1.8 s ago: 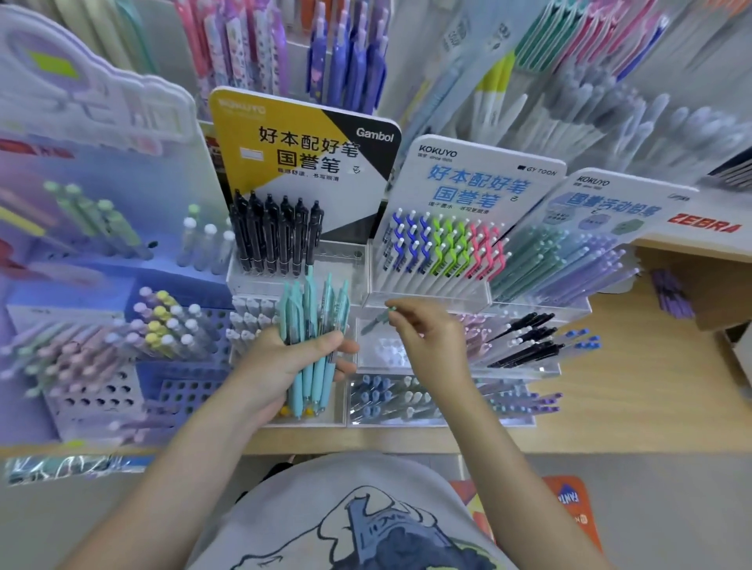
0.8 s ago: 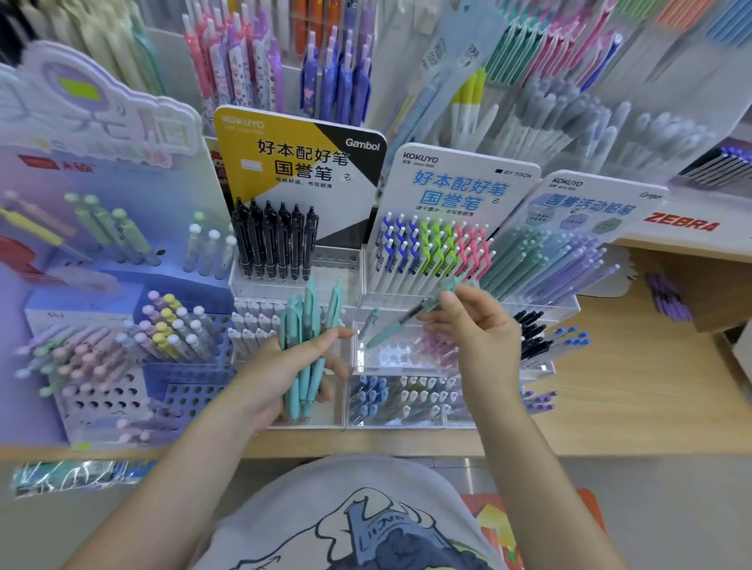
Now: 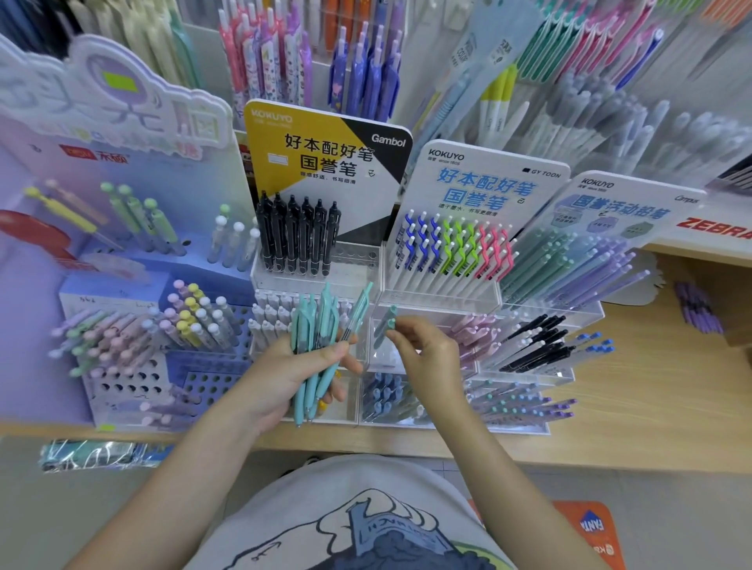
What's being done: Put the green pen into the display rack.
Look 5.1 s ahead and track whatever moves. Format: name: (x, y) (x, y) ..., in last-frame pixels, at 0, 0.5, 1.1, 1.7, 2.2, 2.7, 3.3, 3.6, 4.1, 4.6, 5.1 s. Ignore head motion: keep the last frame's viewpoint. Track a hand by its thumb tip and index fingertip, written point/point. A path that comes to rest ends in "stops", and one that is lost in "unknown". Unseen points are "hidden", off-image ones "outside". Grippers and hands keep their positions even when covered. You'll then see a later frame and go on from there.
bunch of green pens: (320, 353) (360, 359) (343, 361) (340, 354) (343, 350) (365, 352) (344, 352) (344, 353) (351, 355) (358, 371) (349, 371)
green pen: (351, 328) (396, 340) (421, 314) (403, 315) (391, 327) hidden hidden hidden hidden hidden hidden
green pen: hidden hidden hidden hidden hidden (395, 333) (411, 327) (406, 324) hidden hidden hidden
green pen: hidden hidden hidden hidden hidden hidden hidden (366, 339) (377, 343) (412, 339) (404, 340)
left hand: (347, 347)/(355, 342) (397, 358)/(393, 359) (374, 347)/(378, 347) (372, 334)/(379, 329) (374, 332)/(380, 332) (398, 343)/(398, 341) (373, 339)/(380, 337) (379, 336)/(385, 335) (387, 347)/(385, 349) (408, 363)/(391, 368) (369, 366)/(381, 353)
right hand: (391, 333)/(393, 323) (405, 332)/(401, 339) (434, 313)/(432, 307) (415, 311)/(414, 315) (401, 320)/(406, 324) (402, 326)/(401, 332) (425, 324)/(425, 322) (420, 319)/(420, 314) (418, 324)/(417, 325) (424, 326)/(428, 328) (413, 342)/(413, 338)

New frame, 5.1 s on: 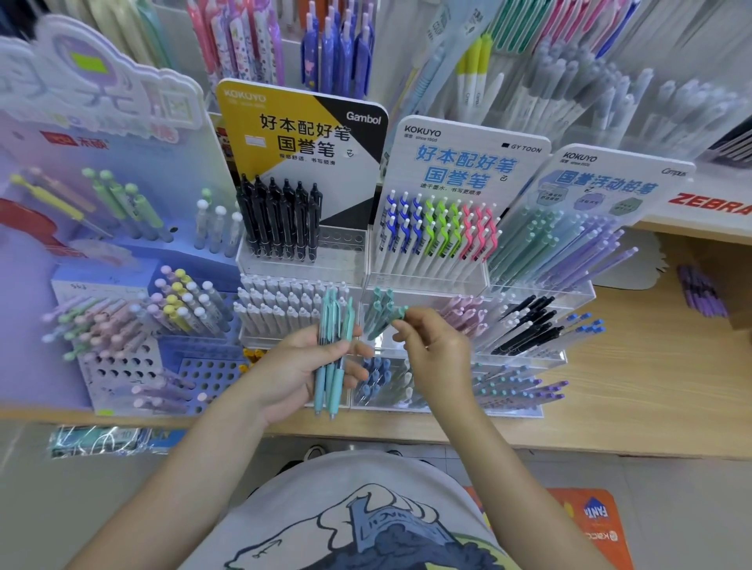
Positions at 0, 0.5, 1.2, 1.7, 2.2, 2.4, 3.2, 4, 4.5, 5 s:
bunch of green pens: (333, 351) (324, 350) (348, 351) (335, 341) (340, 336) (351, 329) hidden hidden hidden hidden
green pen: hidden hidden (422, 320) (396, 321) (385, 327) hidden hidden hidden hidden hidden
green pen: hidden hidden hidden hidden hidden hidden (439, 286) (399, 303) hidden hidden
green pen: hidden hidden hidden hidden hidden hidden (364, 302) (353, 316) (416, 306) (426, 304)
left hand: (351, 346)/(364, 334) (347, 338)/(353, 337) (364, 348)/(370, 342) (345, 335)/(358, 331) (350, 327)/(365, 329) (360, 324)/(376, 327) (373, 302)/(374, 308) (369, 306)/(370, 315) (420, 315)/(424, 318) (363, 320)/(345, 276)
right hand: (398, 324)/(398, 319) (379, 327)/(384, 322) (450, 306)/(449, 309) (406, 319)/(405, 317) (390, 327)/(394, 327) (393, 335)/(394, 325) (456, 287)/(454, 275) (408, 303)/(408, 295) (428, 295)/(428, 287) (443, 296)/(436, 292)

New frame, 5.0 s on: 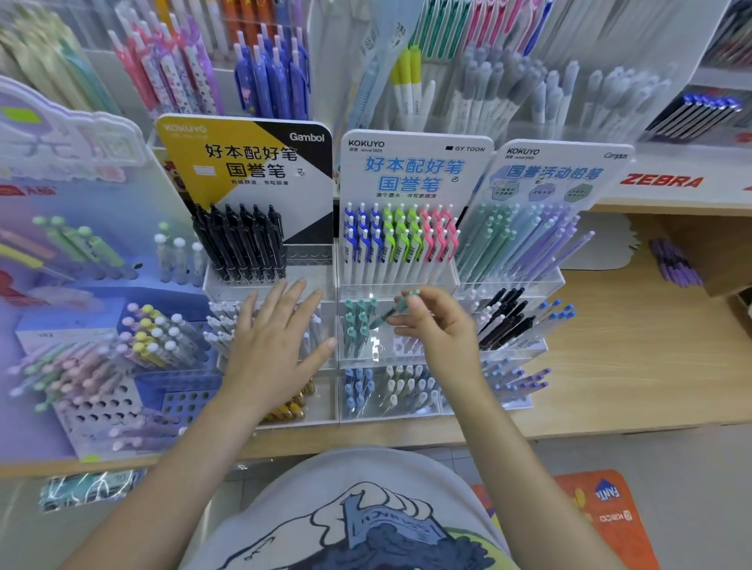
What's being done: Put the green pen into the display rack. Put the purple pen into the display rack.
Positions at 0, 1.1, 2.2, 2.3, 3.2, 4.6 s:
green pen: (394, 310) (386, 312) (363, 317) hidden hidden hidden
bunch of purple pens: (674, 262) (674, 262) (674, 262) (674, 262) (674, 262) (652, 273)
left hand: (334, 334)/(315, 292) (329, 330)/(317, 289) (334, 319)/(321, 293) (366, 315)/(360, 298) (650, 320)/(616, 302) (624, 319)/(600, 299)
right hand: (410, 300)/(404, 298) (406, 301)/(400, 298) (392, 304)/(387, 311) (440, 297)/(428, 309) (706, 322)/(712, 313) (657, 285)/(659, 270)

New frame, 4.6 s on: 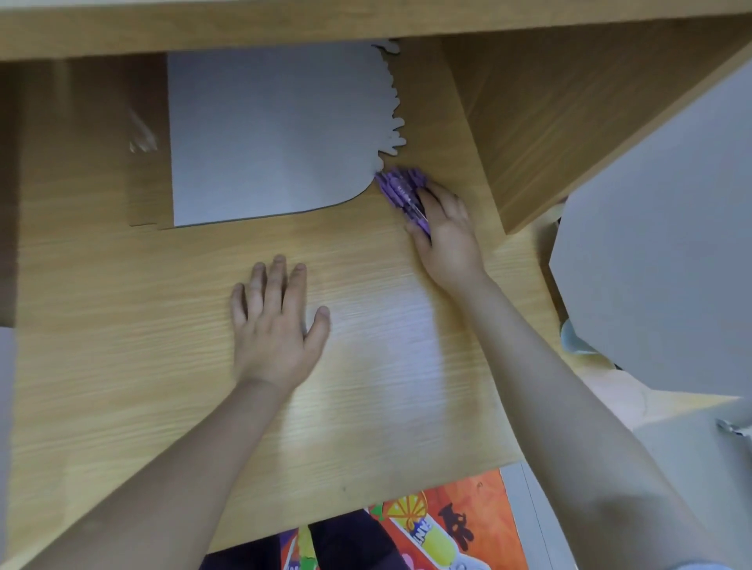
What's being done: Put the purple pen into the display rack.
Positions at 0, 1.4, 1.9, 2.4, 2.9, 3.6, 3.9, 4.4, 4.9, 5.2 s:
bunch of purple pens: (408, 200) (384, 274) (390, 264) (398, 276) (282, 404) (151, 439) outside hidden hidden hidden
left hand: (318, 307)/(294, 269) (317, 306)/(294, 270) (317, 305)/(294, 269) (320, 305)/(296, 269) (345, 426)/(353, 375) (227, 413)/(210, 399) outside unknown
right hand: (412, 225)/(423, 194) (409, 273)/(423, 277) (372, 296)/(404, 283) (381, 298)/(405, 322) (273, 464)/(266, 452) (321, 414)/(215, 431) (310, 470)/(267, 436) unknown

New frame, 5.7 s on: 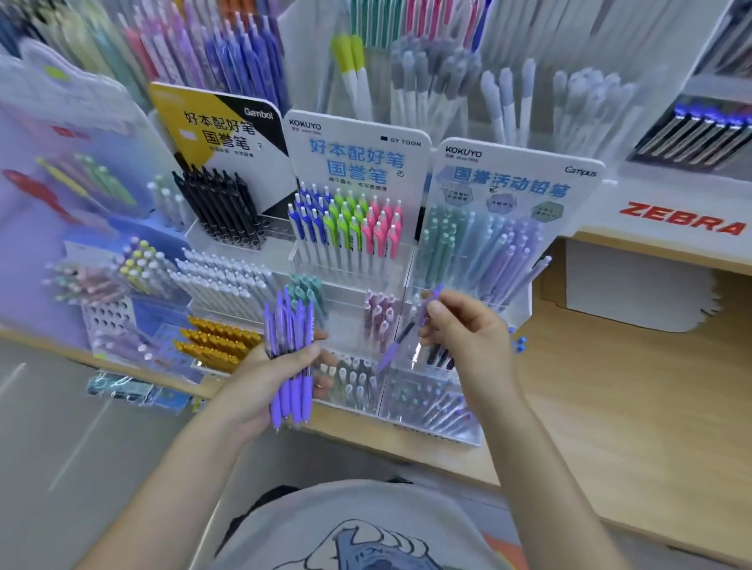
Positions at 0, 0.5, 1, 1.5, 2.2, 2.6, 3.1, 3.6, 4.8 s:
bunch of purple pens: (289, 358) (254, 311) (236, 295) (240, 290) (238, 297) (240, 301) (245, 314) (230, 311) (248, 324)
purple pen: (409, 329) (348, 297) (327, 293) (327, 288) (327, 290) (320, 291) (308, 287) stops
purple pen: hidden hidden hidden hidden hidden hidden (293, 315) (333, 300) hidden
left hand: (317, 349)/(326, 338) (277, 302)/(295, 296) (255, 289)/(279, 289) (259, 285)/(282, 289) (257, 288)/(280, 291) (259, 292)/(282, 294) (272, 313)/(285, 321) (256, 299)/(278, 309) (271, 328)/(279, 326)
right hand: (433, 308)/(425, 301) (367, 295)/(357, 287) (341, 292)/(337, 285) (338, 284)/(337, 278) (330, 288)/(330, 294) (325, 293)/(329, 275) (317, 289)/(319, 291) (348, 295)/(342, 284) (300, 298)/(301, 298)

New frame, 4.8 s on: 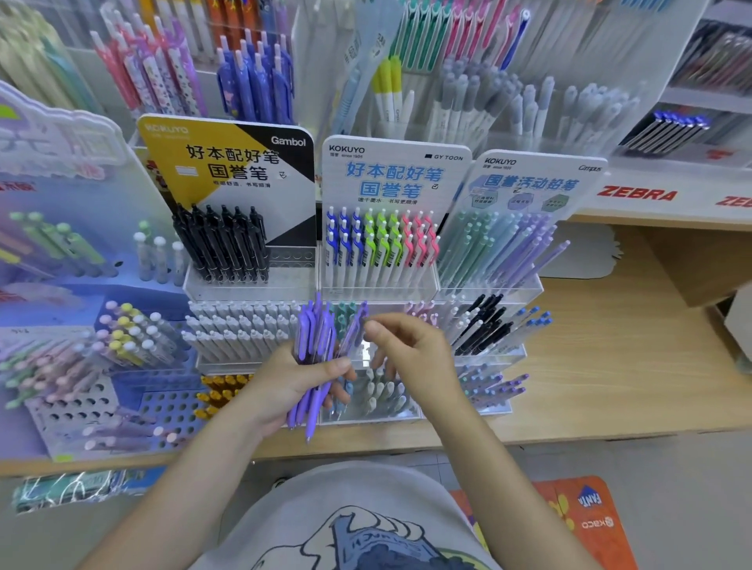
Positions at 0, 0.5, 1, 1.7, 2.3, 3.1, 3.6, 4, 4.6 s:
bunch of purple pens: (316, 367) (303, 358) (298, 362) (311, 367) (315, 350) (306, 331) (308, 334) (334, 351) (318, 357)
purple pen: (347, 341) (417, 317) (367, 339) hidden hidden hidden hidden hidden hidden
purple pen: hidden hidden hidden (334, 346) (419, 315) (381, 313) (365, 316) hidden hidden
purple pen: hidden hidden hidden hidden hidden hidden hidden (353, 342) (405, 321)
left hand: (349, 365)/(346, 360) (338, 343)/(341, 339) (328, 353)/(334, 346) (344, 363)/(349, 353) (347, 334)/(355, 336) (334, 315)/(344, 322) (337, 316)/(347, 323) (369, 349)/(365, 354) (343, 348)/(350, 346)
right hand: (368, 326)/(366, 325) (445, 302)/(434, 294) (377, 327)/(367, 328) (371, 325)/(369, 325) (463, 291)/(449, 285) (394, 303)/(390, 297) (374, 297)/(367, 304) (364, 310)/(368, 329) (430, 309)/(416, 307)

